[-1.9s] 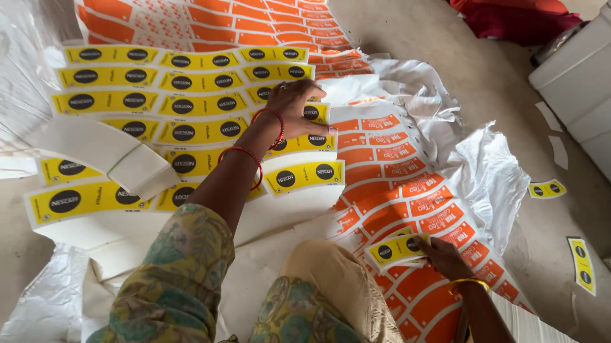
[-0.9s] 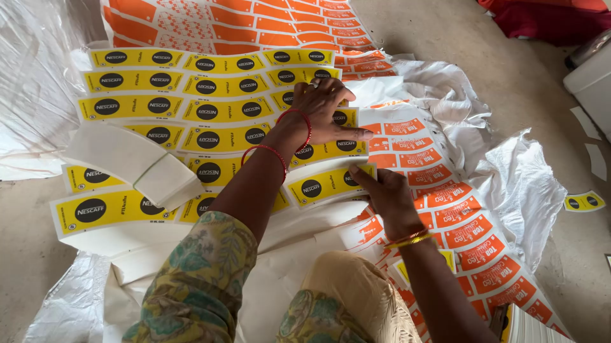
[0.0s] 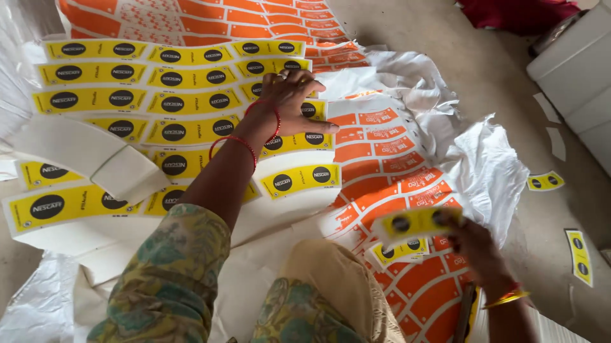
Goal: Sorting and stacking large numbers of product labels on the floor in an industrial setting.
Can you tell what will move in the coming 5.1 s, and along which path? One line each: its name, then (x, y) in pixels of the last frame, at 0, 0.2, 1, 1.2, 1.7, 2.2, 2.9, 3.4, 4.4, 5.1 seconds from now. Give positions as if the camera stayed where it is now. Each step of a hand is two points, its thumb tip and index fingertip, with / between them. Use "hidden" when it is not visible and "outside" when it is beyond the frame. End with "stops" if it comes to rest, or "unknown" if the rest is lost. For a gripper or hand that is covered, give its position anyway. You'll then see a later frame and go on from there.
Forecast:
yellow Nescafe label bunch: (418, 222) (403, 246) (371, 245) (371, 245) (371, 245) (371, 245) (371, 245) hidden hidden hidden
yellow Nescafe label bunch: (301, 178) (301, 178) (301, 178) (301, 178) (300, 177) (299, 178) (417, 223) (397, 241) stops
yellow Nescafe label bunch: hidden hidden hidden hidden hidden hidden (297, 182) (297, 182) (294, 179) (423, 225)
right hand: (446, 220)/(440, 221) (421, 238)/(420, 252) (346, 173)/(347, 186) (346, 174)/(346, 187) (339, 168)/(339, 182) (324, 169)/(328, 186) (450, 220)/(446, 234) (389, 216)/(399, 204) (319, 170)/(328, 188) (455, 222)/(451, 233)

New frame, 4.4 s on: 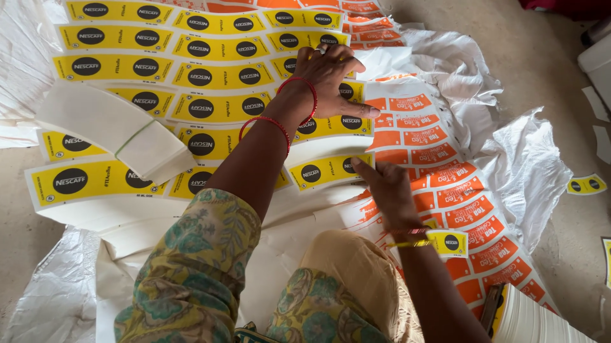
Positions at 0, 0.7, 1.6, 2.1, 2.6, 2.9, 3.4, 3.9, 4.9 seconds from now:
yellow Nescafe label bunch: (330, 170) (462, 230) (457, 239) (457, 239) (457, 239) (457, 239) (457, 239) hidden hidden
yellow Nescafe label bunch: hidden (331, 173) (331, 173) (331, 173) (332, 173) (336, 171) (460, 232) (454, 237) (454, 237)
right hand: (357, 162)/(364, 182) (499, 231)/(491, 242) (380, 183)/(369, 181) (379, 173)/(374, 184) (366, 163)/(365, 176) (347, 169)/(360, 185) (493, 233)/(487, 241) (402, 197)/(396, 188) (353, 164)/(356, 177)

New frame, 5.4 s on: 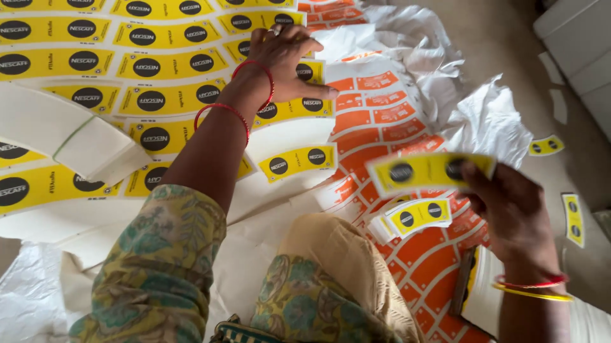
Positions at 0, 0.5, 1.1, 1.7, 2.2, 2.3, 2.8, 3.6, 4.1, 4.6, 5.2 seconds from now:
yellow Nescafe label bunch: (430, 171) (428, 212) (422, 205) (422, 205) (422, 205) (422, 205) (422, 205) (422, 205) (422, 205) hidden hidden
yellow Nescafe label bunch: (297, 161) (297, 161) (297, 161) (298, 159) (293, 160) (295, 159) (296, 161) (310, 164) (298, 159) (458, 217) hidden
left hand: (333, 102)/(318, 48) (333, 103)/(318, 50) (331, 102)/(316, 49) (333, 97)/(316, 48) (329, 99)/(311, 46) (333, 99)/(315, 46) (332, 98)/(315, 48) (330, 103)/(319, 47) (335, 101)/(319, 49) (337, 103)/(325, 48) (452, 240)/(432, 176)
right hand: (466, 169)/(458, 166) (447, 206)/(465, 207) (344, 161)/(339, 166) (322, 148)/(326, 159) (316, 144)/(317, 161) (316, 143)/(318, 157) (320, 146)/(321, 162) (312, 173)/(330, 182) (313, 149)/(324, 157) (488, 213)/(477, 212) (467, 238)/(451, 246)

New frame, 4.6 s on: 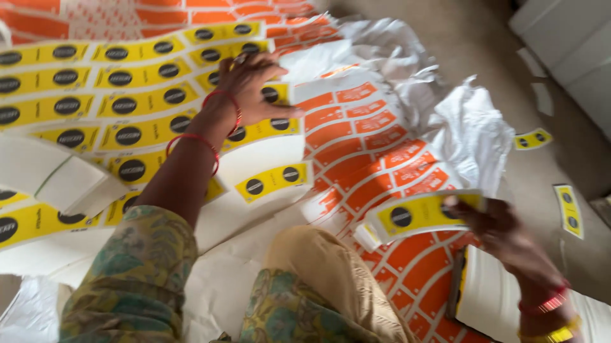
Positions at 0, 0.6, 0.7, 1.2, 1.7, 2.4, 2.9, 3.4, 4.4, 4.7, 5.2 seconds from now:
thick stack of yellow labels: hidden (426, 215) (426, 217) (428, 216) (433, 205) (369, 337) outside outside (342, 329) outside (346, 319)
left hand: (299, 120)/(284, 73) (432, 237)/(407, 177) (429, 239)/(407, 182) (408, 235)/(412, 202) (430, 245)/(421, 184) outside/(347, 298) outside/(349, 308) outside/(321, 303) outside/(325, 304) outside/(331, 313) outside/(336, 299)
right hand: (454, 206)/(447, 206) (450, 234)/(438, 243) (444, 247)/(425, 245) (462, 252)/(444, 252) (545, 288)/(531, 247) outside/(380, 309) outside/(400, 312) outside outside outside/(382, 328) outside/(350, 290)

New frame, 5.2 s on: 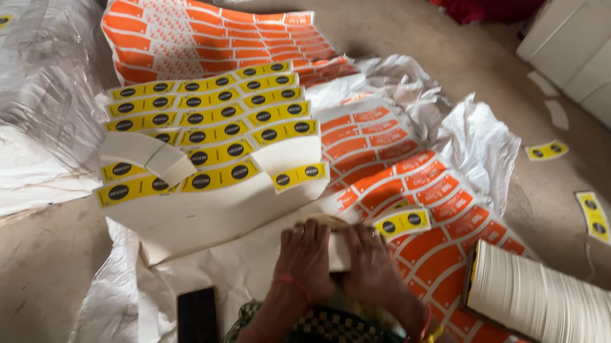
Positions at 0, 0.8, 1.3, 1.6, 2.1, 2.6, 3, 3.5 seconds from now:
thick stack of yellow labels: (336, 252) (336, 242) (338, 256) (318, 265) (316, 258) (315, 254) (321, 254) (352, 265)
left hand: (335, 275)/(327, 235) (330, 263)/(324, 226) (329, 275)/(325, 234) (332, 267)/(314, 234) (333, 278)/(313, 233) (327, 275)/(310, 234) (333, 274)/(313, 233) (332, 283)/(334, 239)
right hand: (335, 276)/(338, 229) (333, 264)/(339, 219) (348, 278)/(335, 227) (320, 294)/(332, 219) (308, 307)/(328, 240) (309, 331)/(347, 254) (307, 325)/(340, 229) (359, 289)/(364, 229)

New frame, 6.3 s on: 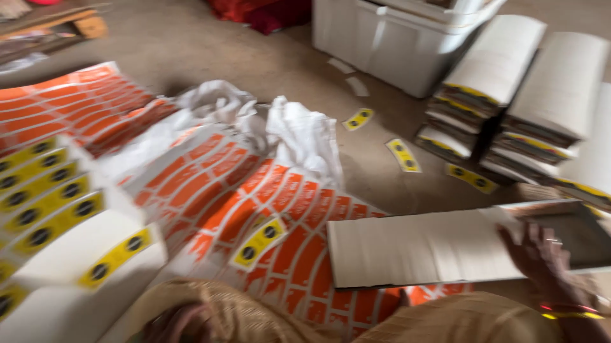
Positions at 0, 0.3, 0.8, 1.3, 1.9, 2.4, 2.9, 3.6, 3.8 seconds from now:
small stack of yellow labels: (259, 243) (259, 243) (279, 234) (273, 241) outside outside outside outside outside
left hand: outside/(209, 328) (268, 235)/(255, 216) (285, 243)/(262, 221) (266, 255)/(262, 231) outside/(152, 313) outside/(126, 330) outside/(111, 338) outside/(117, 331) outside/(117, 333)
right hand: (505, 223)/(529, 208) (425, 208)/(437, 192) (369, 222)/(372, 215) (335, 246)/(337, 234) outside/(171, 299) outside/(76, 336) outside/(118, 341) outside outside

